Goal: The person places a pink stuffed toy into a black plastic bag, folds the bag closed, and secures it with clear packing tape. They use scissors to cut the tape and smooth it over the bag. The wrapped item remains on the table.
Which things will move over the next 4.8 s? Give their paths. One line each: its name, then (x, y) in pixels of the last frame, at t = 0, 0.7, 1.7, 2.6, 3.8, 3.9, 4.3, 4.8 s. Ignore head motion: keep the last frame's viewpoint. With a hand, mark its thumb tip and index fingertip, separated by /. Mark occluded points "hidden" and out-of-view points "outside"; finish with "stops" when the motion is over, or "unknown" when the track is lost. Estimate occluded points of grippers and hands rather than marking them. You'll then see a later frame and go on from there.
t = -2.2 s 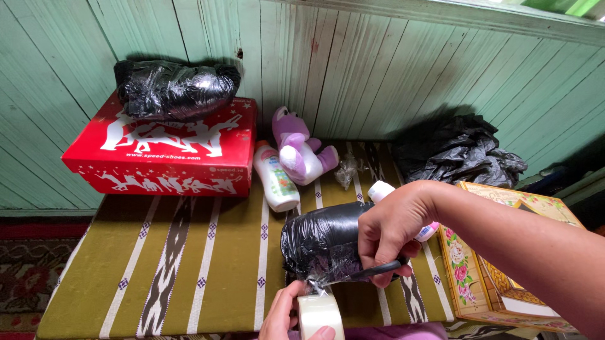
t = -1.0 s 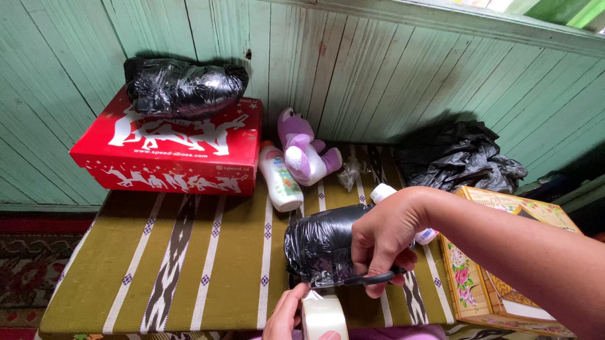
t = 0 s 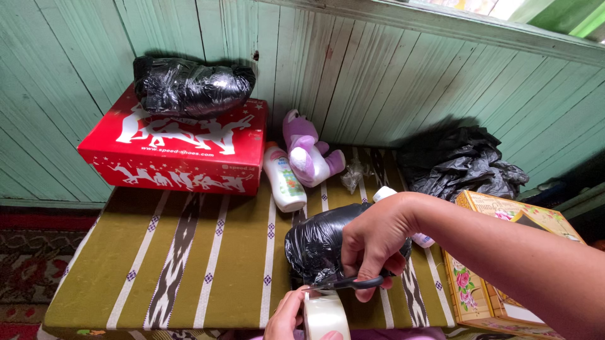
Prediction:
scissors with black and pink handles: (348, 283) (342, 287) (392, 278) (400, 280) stops
roll of clear packing tape: (325, 317) (328, 322) (264, 286) (267, 289) outside outside outside outside
black plastic-wrapped bundle: (337, 246) (337, 246) (337, 246) (349, 242) (341, 246) (328, 248) (320, 252) (315, 249)
left hand: (339, 328)/(317, 283) (335, 320)/(324, 293) (280, 301)/(260, 252) (280, 302)/(268, 256) (351, 304)/(362, 226) (335, 313)/(338, 229) (387, 292)/(384, 240) (380, 335)/(372, 306)
right hand: (361, 297)/(369, 295) (355, 305)/(363, 299) (419, 294)/(412, 289) (351, 316)/(351, 276) (432, 326)/(432, 321) (432, 324)/(432, 319) (415, 331)/(418, 325) outside

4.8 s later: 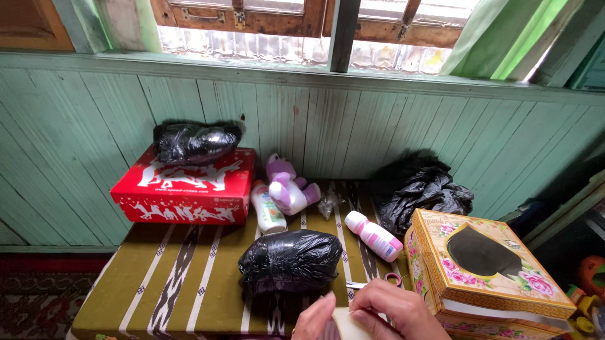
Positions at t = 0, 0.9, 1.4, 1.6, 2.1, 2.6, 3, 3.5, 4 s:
roll of clear packing tape: (346, 326) (334, 315) (327, 305) (328, 304) (328, 301) (325, 297) (323, 298) (324, 303) (326, 304)
left hand: (338, 328)/(330, 302) (332, 318)/(307, 278) (333, 308)/(308, 280) (330, 304)/(304, 280) (334, 299)/(302, 281) (331, 296)/(297, 276) (328, 296)/(298, 278) (330, 302)/(299, 283) (333, 305)/(301, 285)
right hand: (354, 316)/(359, 312) (334, 261)/(338, 259) (319, 239)/(325, 239) (315, 236)/(321, 237) (313, 235)/(319, 233) (315, 235)/(318, 233) (312, 237)/(316, 234) (312, 242)/(316, 238) (306, 243)/(309, 235)

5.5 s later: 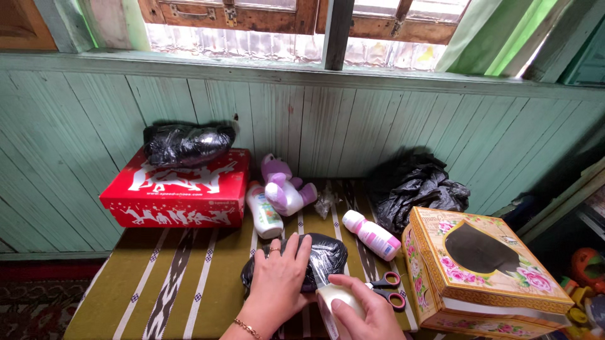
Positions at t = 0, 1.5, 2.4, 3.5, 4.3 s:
roll of clear packing tape: (340, 307) (339, 328) (340, 326) (336, 335) (326, 336)
black plastic-wrapped bundle: (298, 264) (317, 271) (306, 270) stops
left hand: (313, 300)/(306, 234) (316, 301)/(321, 240) (325, 283)/(326, 245) (326, 327)/(312, 309) (316, 320)/(312, 308)
right hand: (338, 306)/(332, 280) (336, 326)/(330, 294) (333, 326)/(337, 291) outside/(331, 299) (393, 303)/(392, 295)

